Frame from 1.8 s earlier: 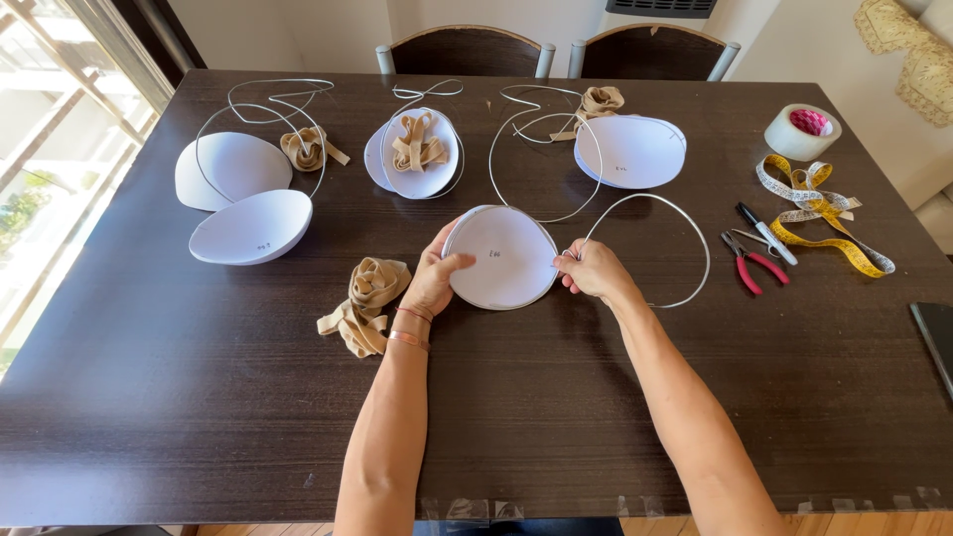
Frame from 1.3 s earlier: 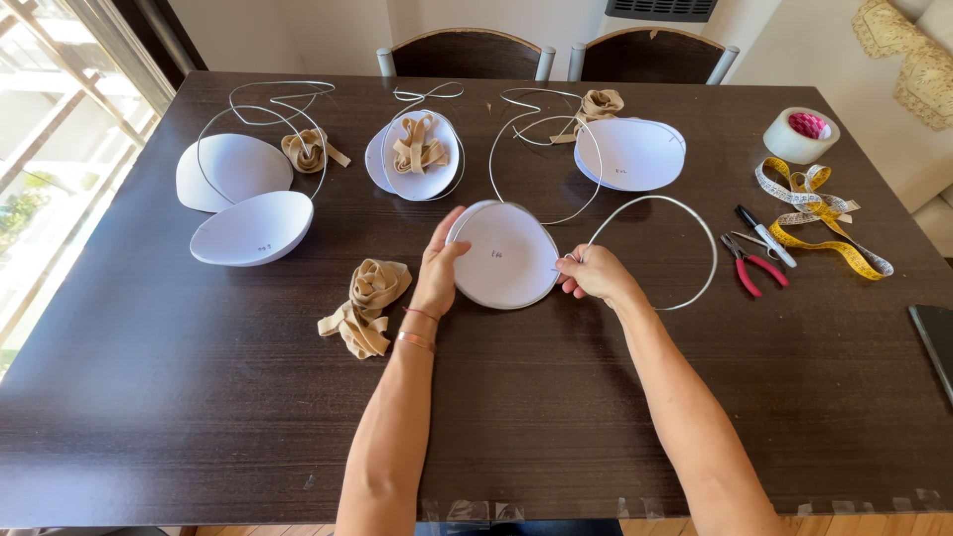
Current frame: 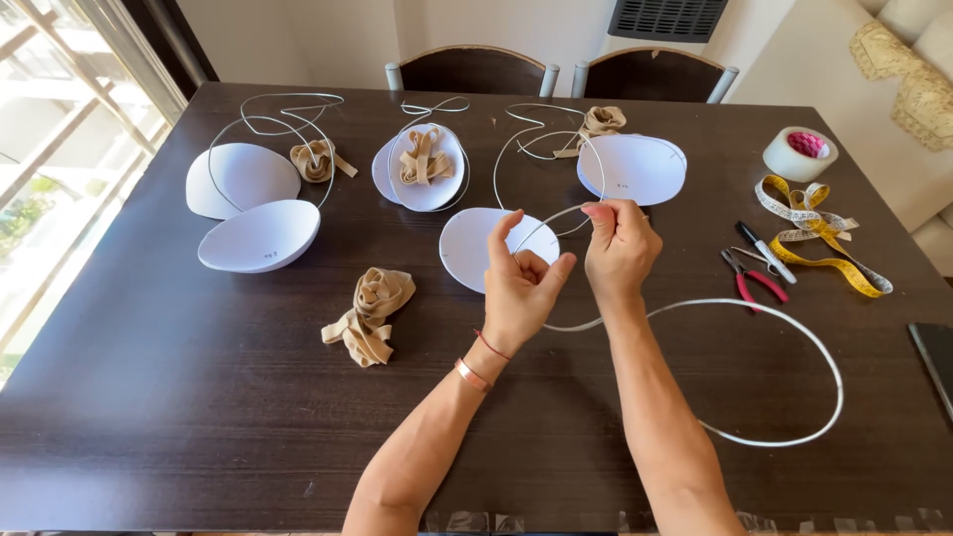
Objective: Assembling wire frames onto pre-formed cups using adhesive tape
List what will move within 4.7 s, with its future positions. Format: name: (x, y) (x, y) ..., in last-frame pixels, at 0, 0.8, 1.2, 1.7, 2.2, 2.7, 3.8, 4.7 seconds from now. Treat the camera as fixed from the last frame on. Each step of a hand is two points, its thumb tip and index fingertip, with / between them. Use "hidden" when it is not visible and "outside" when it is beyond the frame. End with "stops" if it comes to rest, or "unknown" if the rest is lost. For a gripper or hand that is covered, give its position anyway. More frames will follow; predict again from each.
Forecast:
double-loop wire frame: (625, 316) (573, 356) (562, 351) (565, 363) (553, 372) (558, 348) (595, 230) (604, 240)
left hand: (568, 261)/(519, 219) (510, 234)/(517, 216) (559, 258)/(538, 233) (527, 242)/(546, 247) (540, 248)/(550, 248) (500, 225)/(523, 223) (397, 207)/(438, 202) (468, 207)/(488, 211)
right hand: (587, 205)/(594, 209) (538, 221)/(545, 217) (582, 211)/(594, 222) (583, 219)/(586, 233) (557, 227)/(578, 230) (630, 192)/(590, 183) (575, 229)/(569, 230) (593, 231)/(573, 239)

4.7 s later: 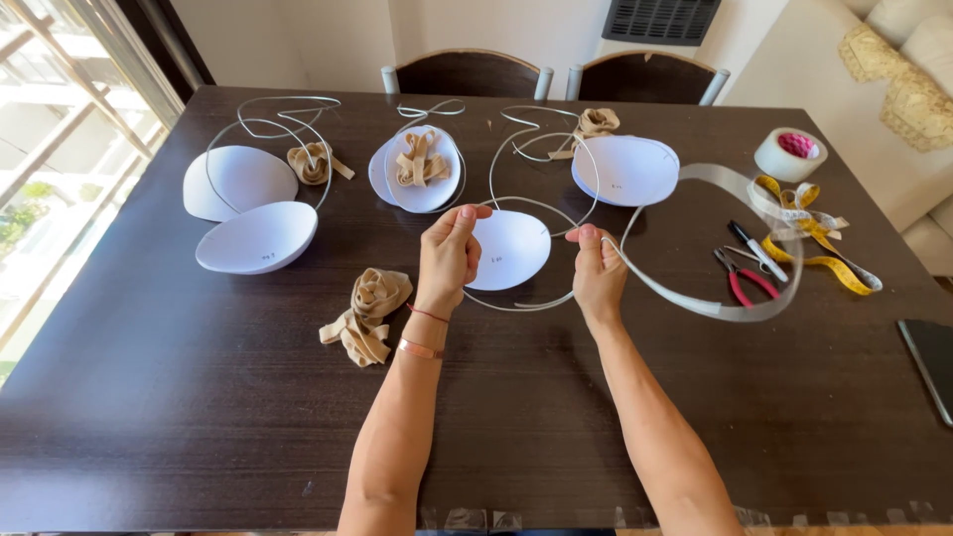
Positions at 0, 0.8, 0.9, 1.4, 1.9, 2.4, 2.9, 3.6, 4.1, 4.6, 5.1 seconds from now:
double-loop wire frame: (599, 238) (579, 138) (579, 139) (581, 141) (559, 213) (574, 230) (576, 237) (579, 250) stops
left hand: (465, 206)/(485, 210) (440, 218)/(461, 212) (439, 219)/(462, 214) (447, 216)/(470, 215) (438, 197)/(453, 206) (463, 205)/(479, 211) (420, 204)/(423, 199) (448, 236)/(450, 227) (447, 236)/(453, 224) (445, 234)/(455, 225) (449, 235)/(475, 232)
right hand: (588, 230)/(569, 238) (587, 260)/(539, 290) (588, 262)/(540, 295) (590, 259)/(546, 293) (582, 241)/(598, 232) (555, 234)/(561, 240) (563, 241)/(563, 253) (570, 258)/(572, 270) (564, 264)/(569, 274) (560, 264)/(562, 263) (561, 263)/(560, 264)

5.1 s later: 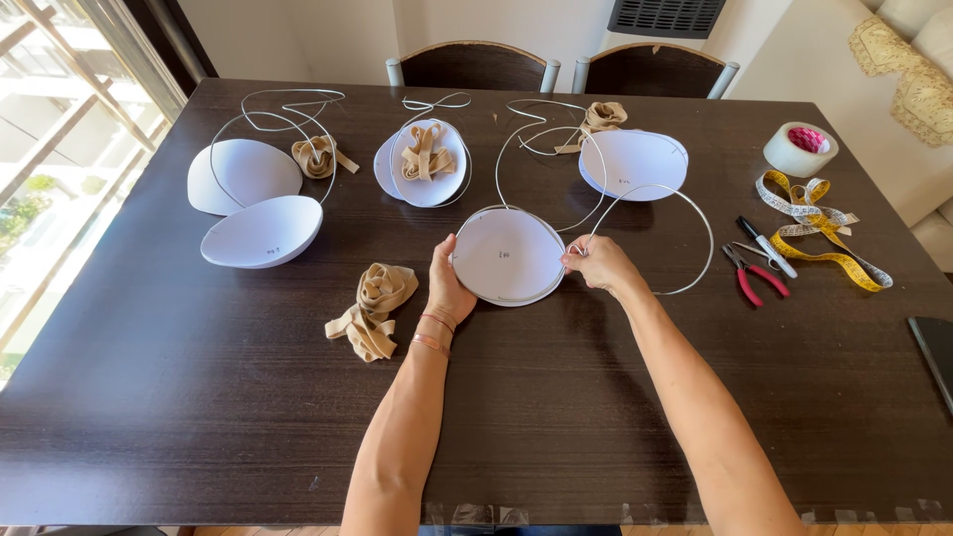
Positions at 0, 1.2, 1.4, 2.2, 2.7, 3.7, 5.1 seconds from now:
double-loop wire frame: (578, 249) (574, 237) (573, 236) (572, 237) (586, 254) (594, 210) (604, 212)
white pre-formed foam cup: (508, 256) (499, 236) (498, 234) (498, 235) (519, 275) stops
left hand: (452, 233)/(478, 230) (427, 228)/(482, 228) (428, 229)/(481, 226) (429, 225)/(484, 227) (508, 249)/(507, 243) (514, 248)/(526, 255) (512, 225)/(528, 213)
right hand: (565, 261)/(564, 261) (557, 249)/(564, 248) (555, 248)/(562, 248) (554, 250)/(556, 247) (574, 268)/(577, 264) (570, 239)/(586, 236) (604, 233)/(624, 236)

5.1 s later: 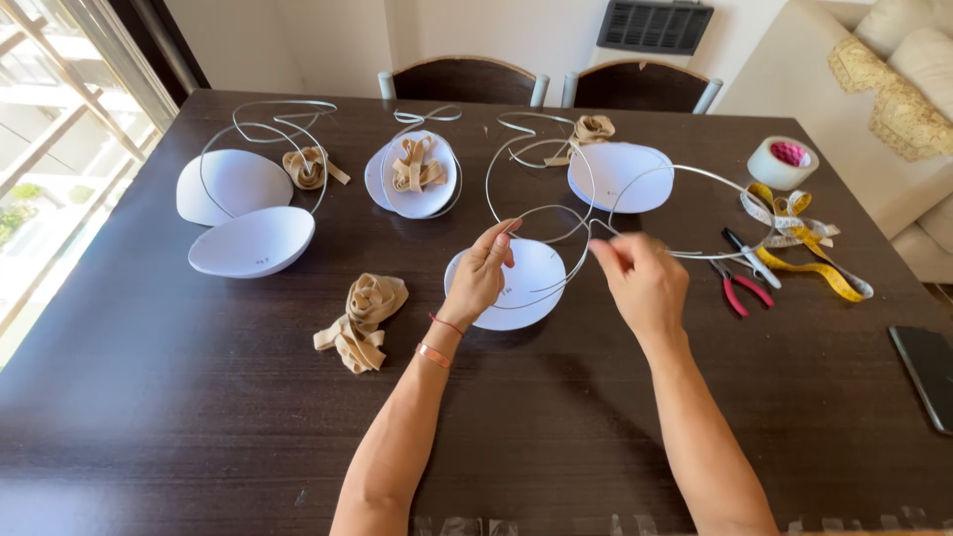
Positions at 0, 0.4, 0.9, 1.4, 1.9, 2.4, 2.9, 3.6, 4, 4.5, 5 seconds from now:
double-loop wire frame: (591, 223) (624, 267) (633, 269) (616, 259) (585, 258) (584, 250) (591, 267) (584, 268) (584, 270) (582, 264) (583, 250)
white pre-formed foam cup: (508, 284) (508, 284) (508, 284) (508, 284) (508, 284) (508, 284) (518, 282) (511, 284) (511, 285) (511, 278) (512, 258)
left hand: (501, 236)/(516, 224) (499, 230)/(519, 231) (521, 245)/(541, 237) (500, 237)/(520, 227) (488, 228)/(507, 219) (441, 215)/(447, 215) (472, 260)/(478, 270) (476, 240)/(480, 237) (475, 240)/(478, 237) (454, 227)/(483, 233) (457, 235)/(487, 237)
right hand: (592, 244)/(611, 247) (556, 234)/(566, 229) (567, 229)/(589, 237) (591, 244)/(590, 221) (578, 264)/(576, 273) (574, 256)/(571, 267) (580, 272)/(580, 287) (574, 276)/(579, 290) (575, 278)/(578, 288) (575, 272)/(572, 273) (574, 258)/(572, 260)

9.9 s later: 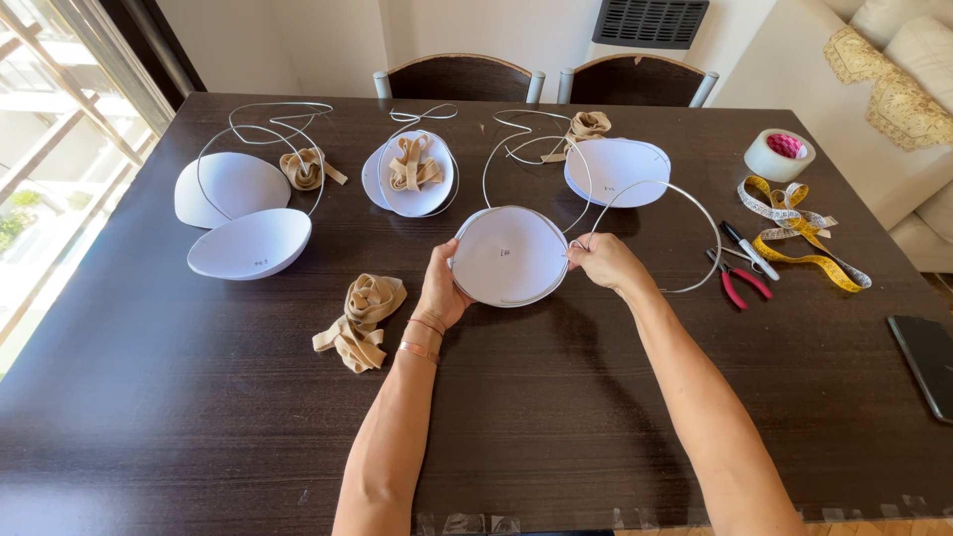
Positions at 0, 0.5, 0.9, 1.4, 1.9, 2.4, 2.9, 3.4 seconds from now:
white pre-formed foam cup: (508, 256) (505, 255) (506, 255) (502, 243) (501, 235) stops
left hand: (452, 234)/(476, 243) (445, 230)/(477, 240) (449, 233)/(478, 238) (464, 240)/(480, 233) (504, 279)/(497, 246) (507, 282)/(495, 246) stops
right hand: (567, 253)/(564, 261) (566, 250)/(560, 261) (567, 252)/(562, 262) (563, 245)/(560, 253) (563, 240)/(560, 248) (561, 240)/(557, 245) (565, 244)/(564, 239) (570, 239)/(569, 226)

